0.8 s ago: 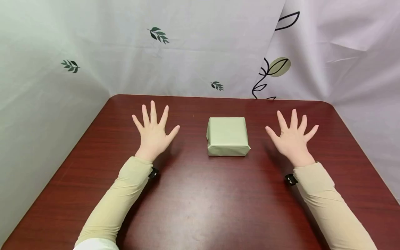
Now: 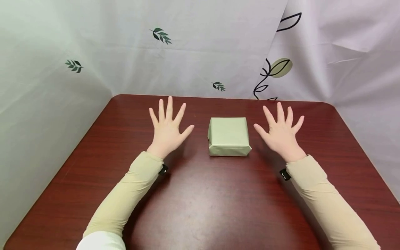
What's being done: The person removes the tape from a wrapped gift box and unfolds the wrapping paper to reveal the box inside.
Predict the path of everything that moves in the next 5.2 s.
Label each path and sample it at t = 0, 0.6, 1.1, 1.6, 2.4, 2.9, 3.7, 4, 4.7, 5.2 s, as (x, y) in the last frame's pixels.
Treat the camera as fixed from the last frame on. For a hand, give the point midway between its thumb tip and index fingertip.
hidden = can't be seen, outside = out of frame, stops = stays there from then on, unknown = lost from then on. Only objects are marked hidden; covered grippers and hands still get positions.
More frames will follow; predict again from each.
gift box wrapped in pale green paper: (229, 136) (229, 136) (229, 136) (229, 136) (228, 136) (227, 134) (232, 124) (236, 119) (230, 124) (227, 126)
right hand: (259, 115) (241, 125) (235, 138) (237, 144) (237, 142) (237, 138) (248, 124) (252, 119) (248, 117) (243, 118)

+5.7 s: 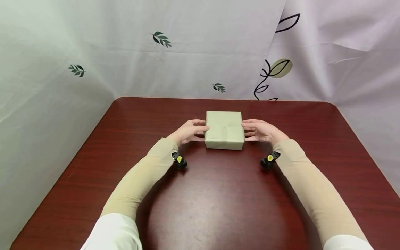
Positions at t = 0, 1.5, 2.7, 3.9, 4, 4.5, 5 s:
left hand: (205, 125) (205, 115) (222, 141) (222, 142) (222, 142) (225, 141) (227, 140)
right hand: (240, 123) (245, 113) (228, 123) (232, 125) (233, 125) (235, 124) (240, 122)

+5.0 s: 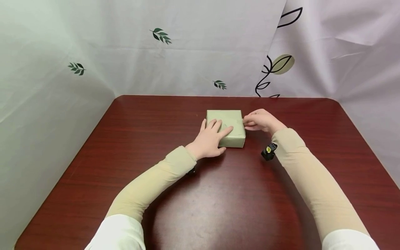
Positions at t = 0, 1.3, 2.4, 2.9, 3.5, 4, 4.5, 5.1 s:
left hand: (228, 138) (241, 138) (243, 140) (244, 139) (228, 120) (220, 121) (216, 123) (216, 135)
right hand: (241, 120) (251, 116) unknown

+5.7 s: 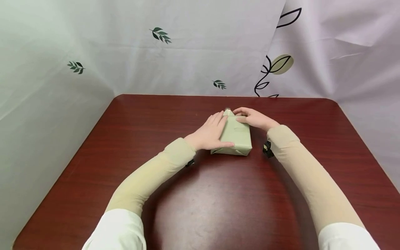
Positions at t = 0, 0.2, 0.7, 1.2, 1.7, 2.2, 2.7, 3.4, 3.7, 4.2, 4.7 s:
left hand: (228, 129) (231, 130) (233, 133) (233, 133) (233, 133) (233, 132) (233, 132) (234, 132) (234, 132) (234, 132) (239, 133)
right hand: (233, 115) (233, 115) (234, 115) (242, 111) (244, 120) (236, 127) (235, 128) (239, 126) (241, 123) (251, 119) (255, 118)

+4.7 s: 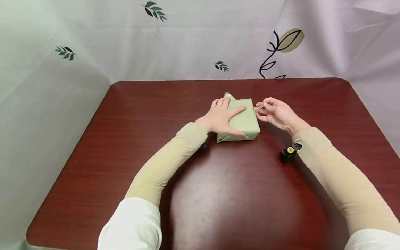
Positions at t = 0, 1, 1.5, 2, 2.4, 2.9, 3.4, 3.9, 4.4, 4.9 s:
left hand: (243, 120) (243, 120) (243, 119) (243, 119) (243, 119) (243, 119) (243, 120) (243, 120) (243, 120) (239, 112)
right hand: (261, 103) (266, 107) (266, 108) (270, 106) (257, 107) (253, 112) (256, 113) (258, 109) (255, 121) (256, 122)

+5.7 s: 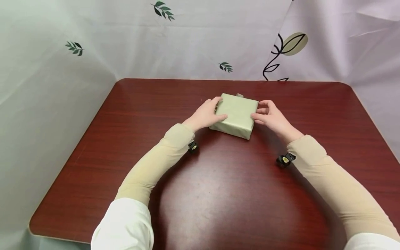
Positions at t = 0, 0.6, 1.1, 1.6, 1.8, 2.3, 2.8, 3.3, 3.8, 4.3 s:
left hand: (224, 106) (236, 110) (237, 112) (241, 113) stops
right hand: (255, 107) (251, 109) (249, 110) (249, 112) (249, 112) (248, 112) (250, 111) stops

